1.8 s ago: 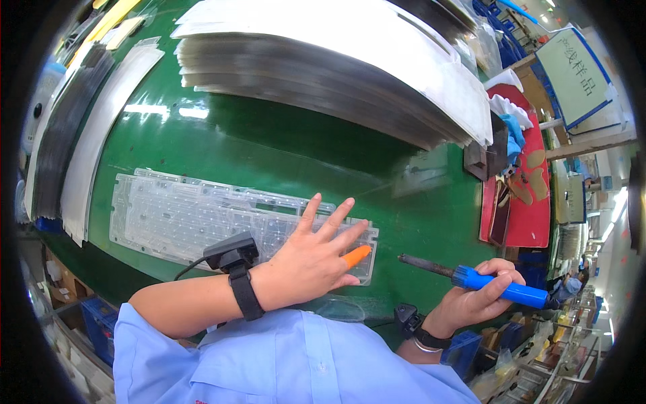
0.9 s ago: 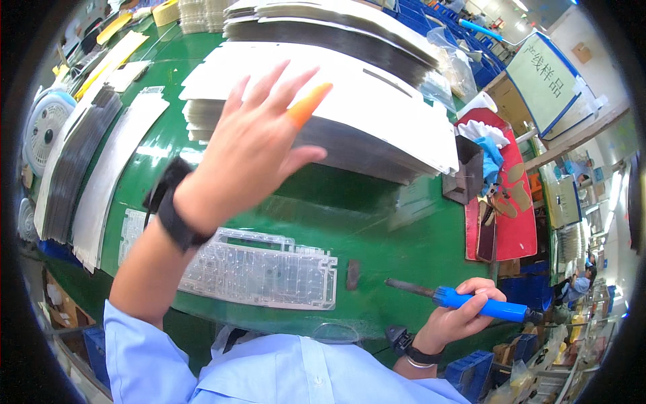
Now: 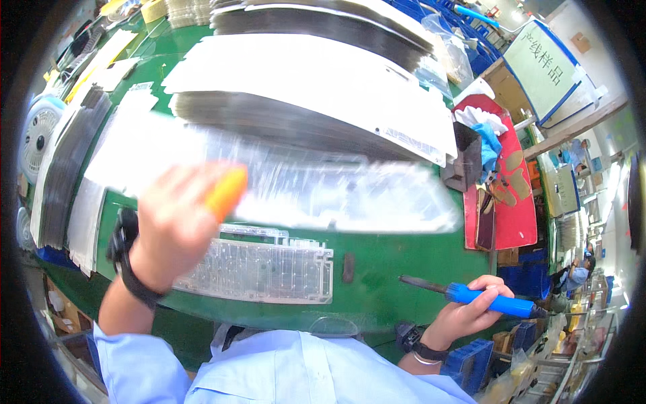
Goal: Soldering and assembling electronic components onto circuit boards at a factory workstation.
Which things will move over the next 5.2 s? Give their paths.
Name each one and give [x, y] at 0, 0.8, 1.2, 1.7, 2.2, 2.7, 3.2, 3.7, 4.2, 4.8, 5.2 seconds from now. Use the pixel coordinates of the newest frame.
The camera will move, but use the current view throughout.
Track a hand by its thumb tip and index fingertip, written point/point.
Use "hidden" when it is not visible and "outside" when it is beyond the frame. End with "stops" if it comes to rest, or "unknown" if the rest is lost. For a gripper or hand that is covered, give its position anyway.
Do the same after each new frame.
blue soldering iron: [476, 297] [432, 272] [425, 271] [460, 286] [470, 291] [471, 296] [476, 300] [455, 287] [430, 276] [463, 293] [471, 303]
clear keyboard circuit sheet: [273, 182] [231, 263] [230, 262] [233, 256] [230, 266] [224, 269] [224, 269] hidden hidden hidden hidden
clear keyboard circuit sheet: [318, 81] [318, 81] [318, 81] [318, 81] [318, 81] [318, 81] [293, 123] [241, 273] [229, 262] [234, 257] [236, 272]
left hand: [229, 198]/[235, 178] [240, 304]/[239, 278] [270, 317]/[256, 278] [339, 309]/[348, 275] [251, 302]/[235, 253] [286, 147]/[297, 83] [256, 127]/[261, 114] [232, 292]/[235, 278] [267, 320]/[243, 285] [345, 310]/[336, 288] [253, 301]/[248, 246]
right hand: [494, 286]/[491, 287] [439, 255]/[440, 258] [424, 256]/[432, 254] [484, 275]/[476, 275] [491, 281]/[487, 280] [491, 287]/[487, 287] [495, 289]/[491, 289] [476, 274]/[474, 274] [437, 260]/[437, 263] [485, 282]/[479, 283] [494, 295]/[488, 295]

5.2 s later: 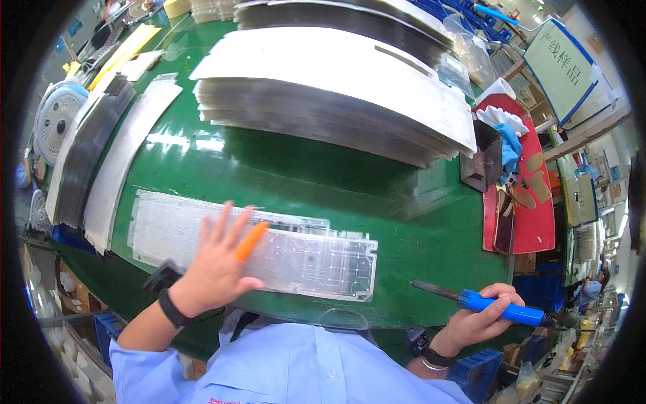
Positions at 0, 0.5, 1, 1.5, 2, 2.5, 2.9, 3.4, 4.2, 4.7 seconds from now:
blue soldering iron: [485, 304] [483, 323] [482, 306] [482, 295] [466, 342] [465, 355] [473, 340] [490, 314] [492, 317] [451, 274]
clear keyboard circuit sheet: [250, 252] [216, 257] [166, 287] [59, 156] [99, 163] [117, 133] stops
clear keyboard circuit sheet: [343, 73] [343, 73] [343, 73] [343, 73] [343, 73] [343, 73] [343, 73] [349, 87] [251, 226] [256, 242]
left hand: [265, 286]/[265, 231] [220, 284]/[228, 224] [184, 283]/[199, 268] [104, 157]/[102, 149] [117, 167]/[118, 160] [124, 167]/[124, 164] [193, 104]/[192, 73] [302, 85]/[314, 71] [236, 252]/[239, 230] [284, 302]/[270, 258]
right hand: [508, 296]/[501, 296] [506, 314]/[499, 314] [510, 294]/[493, 294] [505, 282]/[491, 283] [459, 329]/[466, 328] [454, 338]/[460, 342] [460, 320]/[470, 325] [492, 298]/[497, 303] [517, 310]/[511, 310] [473, 262]/[475, 262]

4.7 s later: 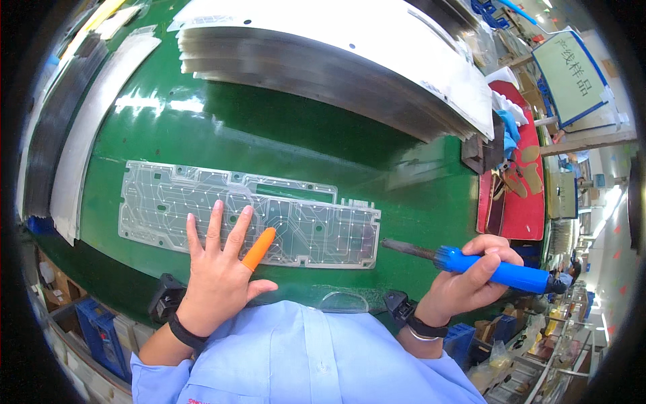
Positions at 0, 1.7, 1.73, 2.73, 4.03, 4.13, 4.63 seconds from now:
blue soldering iron: [472, 265] [491, 278] [492, 279] [483, 271] [483, 274] [485, 277] [483, 282]
clear keyboard circuit sheet: [343, 30] [343, 30] [343, 30] [248, 229] [247, 220] [246, 221] [244, 227]
left hand: [281, 287]/[262, 235] [350, 151]/[355, 90] [345, 120]/[348, 64] [213, 261]/[213, 239] [339, 287]/[347, 240] [309, 284]/[308, 229] [326, 103]/[335, 43]
right hand: [499, 256]/[494, 254] [519, 272]/[511, 270] [520, 275]/[512, 273] [511, 260]/[501, 261] [510, 268]/[502, 266] [510, 271]/[503, 269] [508, 277]/[501, 275]

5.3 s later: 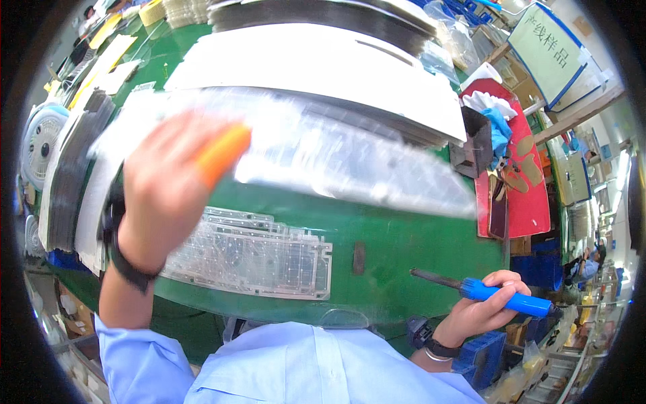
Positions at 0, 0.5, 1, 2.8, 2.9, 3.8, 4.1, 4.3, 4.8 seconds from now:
blue soldering iron: [489, 294] [451, 275] [427, 264] [481, 297] [481, 295] [439, 272] [433, 267] [430, 270] [473, 287]
clear keyboard circuit sheet: [283, 151] [251, 262] [246, 262] [222, 261] [222, 261] hidden hidden hidden hidden
clear keyboard circuit sheet: [323, 66] [323, 66] [323, 66] [301, 76] [298, 77] [238, 260] [238, 258] [236, 257] [243, 256]
left hand: [229, 158]/[238, 137] [249, 306]/[228, 270] [258, 315]/[237, 272] [280, 87]/[276, 75] [274, 86]/[270, 76] [247, 301]/[228, 269] [253, 309]/[229, 272] [280, 322]/[257, 279] [349, 308]/[359, 266]
right hand: [513, 284]/[507, 285] [475, 262]/[475, 260] [435, 247]/[446, 246] [507, 290]/[502, 289] [507, 288]/[502, 288] [462, 260]/[466, 254] [447, 252]/[456, 251] [441, 255]/[449, 253] [505, 276]/[498, 276]

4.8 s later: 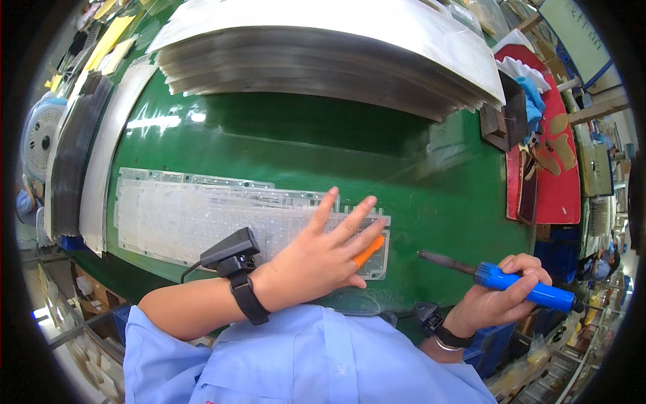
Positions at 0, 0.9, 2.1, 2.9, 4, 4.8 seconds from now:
blue soldering iron: [501, 282] [503, 297] [478, 270] [498, 272] [501, 317] [505, 334]
clear keyboard circuit sheet: [247, 227] [216, 240] hidden hidden hidden hidden
clear keyboard circuit sheet: [338, 20] [338, 20] [246, 231] [245, 226] [222, 201] [111, 174]
left hand: [362, 289]/[377, 243] [305, 48]/outside [276, 296]/[251, 248] [355, 288]/[361, 237] [218, 255]/[215, 185] [80, 191]/[84, 176]
right hand: [536, 276]/[527, 273] [537, 299]/[531, 292] [512, 262]/[507, 254] [540, 268]/[531, 261] [515, 311]/[535, 308] [545, 335]/[529, 322]

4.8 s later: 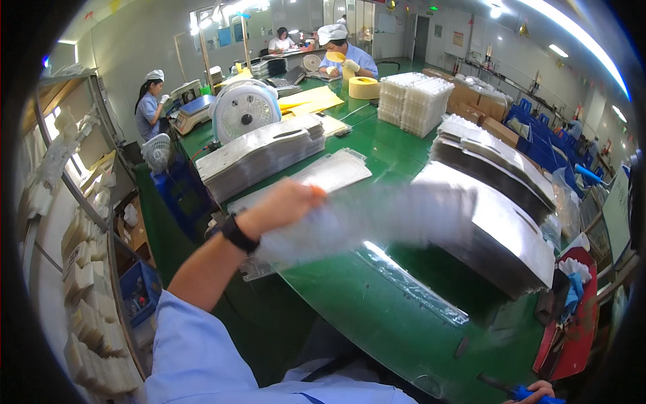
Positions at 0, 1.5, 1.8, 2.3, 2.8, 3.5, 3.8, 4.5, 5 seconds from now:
blue soldering iron: [525, 394] [538, 389] [537, 387] [517, 350] [511, 350] [527, 377] [527, 376] [528, 386] [529, 380]
clear keyboard circuit sheet: [343, 220] [311, 191] stops
clear keyboard circuit sheet: [495, 217] [484, 230] [402, 310] [393, 315] [398, 313] [393, 311] [386, 299] [400, 299] [400, 299]
clear keyboard circuit sheet: hidden hidden [481, 216] [481, 216] [481, 216] [481, 216] [481, 216] [479, 224] [395, 314]
left hand: [317, 205]/[323, 200] [464, 237]/[476, 227] [385, 326]/[394, 316] [395, 360]/[396, 332] [408, 359]/[414, 330] [427, 372]/[448, 352] [422, 358]/[441, 336] [468, 222]/[470, 216] [379, 308]/[391, 300]
right hand: [550, 386]/[539, 389] [556, 380]/[548, 385] [556, 378]/[550, 383] [527, 337]/[526, 344] [520, 337]/[521, 343] [546, 366]/[542, 370] [545, 366]/[541, 372] [541, 376]/[536, 382] [546, 370]/[539, 376]

